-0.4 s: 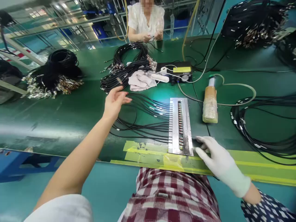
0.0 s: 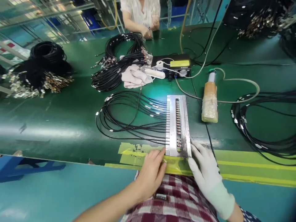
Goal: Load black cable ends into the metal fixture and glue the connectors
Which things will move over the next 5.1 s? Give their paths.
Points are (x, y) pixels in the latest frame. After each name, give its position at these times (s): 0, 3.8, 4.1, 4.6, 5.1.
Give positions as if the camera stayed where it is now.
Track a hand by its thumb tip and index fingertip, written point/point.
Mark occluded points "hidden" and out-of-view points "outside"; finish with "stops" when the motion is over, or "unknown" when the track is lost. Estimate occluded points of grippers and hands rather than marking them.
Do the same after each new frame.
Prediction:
slotted metal fixture with hinged lid: (178, 126) (277, 70) (277, 70) (277, 70) hidden
single black cable: (138, 108) (194, 96) stops
silver UV curing lamp: hidden hidden outside outside (293, 58)
left hand: (164, 165)/(169, 152) (208, 90)/(201, 90) (209, 90)/(204, 91) (208, 90)/(203, 92) (206, 91)/(202, 93)

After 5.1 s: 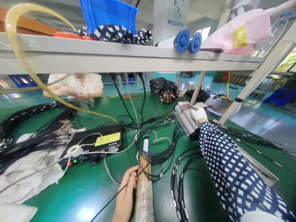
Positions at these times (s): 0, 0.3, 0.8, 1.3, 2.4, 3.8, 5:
single black cable: (123, 188) (125, 186) (118, 180) (134, 192) (148, 204) (145, 205) (147, 199)
left hand: (134, 174)/(137, 168) (134, 173)/(136, 168) (127, 173)/(128, 168) (141, 200)/(156, 200) outside/(163, 219) (149, 220)/outside (151, 218)/outside
right hand: (190, 107)/(191, 106) (189, 105)/(189, 105) (185, 112)/(185, 107) (148, 190)/(144, 181) (158, 203)/(164, 207) (160, 204)/(162, 218) (160, 200)/(164, 213)

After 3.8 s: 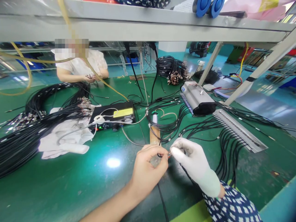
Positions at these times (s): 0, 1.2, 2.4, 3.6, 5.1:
left hand: (164, 155)/(169, 159) (165, 155)/(169, 156) (166, 161)/(173, 161) (169, 153)/(170, 156) (198, 194)/(196, 174)
right hand: (172, 148)/(173, 155) (172, 146)/(174, 153) (178, 155)/(179, 159) (175, 151)/(176, 158) (239, 135)/(245, 135)

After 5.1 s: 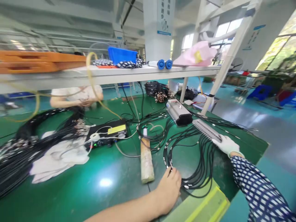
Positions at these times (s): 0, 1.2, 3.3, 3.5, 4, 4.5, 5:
slotted metal fixture with hinged lid: (208, 132) (207, 140) outside (107, 200) (123, 183) outside (116, 219)
looped bunch of black cables: (189, 159) (183, 178) outside outside outside outside outside
left hand: (182, 193)/(181, 176) (179, 215)/(174, 203) outside unknown
right hand: (211, 138)/(217, 137) (214, 150)/(219, 144) (99, 179)/(109, 172) (98, 114)/(104, 113) (114, 120)/(116, 118) (119, 164)/(120, 160) (128, 169)/(126, 165)

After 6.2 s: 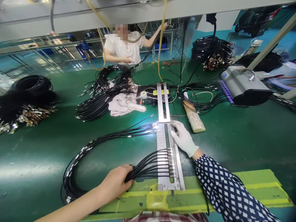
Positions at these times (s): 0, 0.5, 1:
looped bunch of black cables: (109, 163) (108, 161) (106, 153)
left hand: (129, 182)/(129, 180) (137, 167)/(130, 175) (125, 152)/(119, 162)

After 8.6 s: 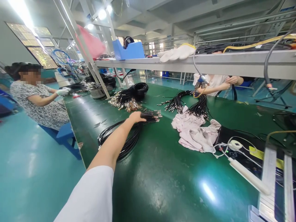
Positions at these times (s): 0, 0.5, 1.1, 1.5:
thick bundle of black cables: (123, 136) (124, 143) stops
looped bunch of black cables: hidden (121, 124) outside outside
left hand: (143, 119)/(141, 116) (137, 115)/(136, 112) outside outside/(226, 210)

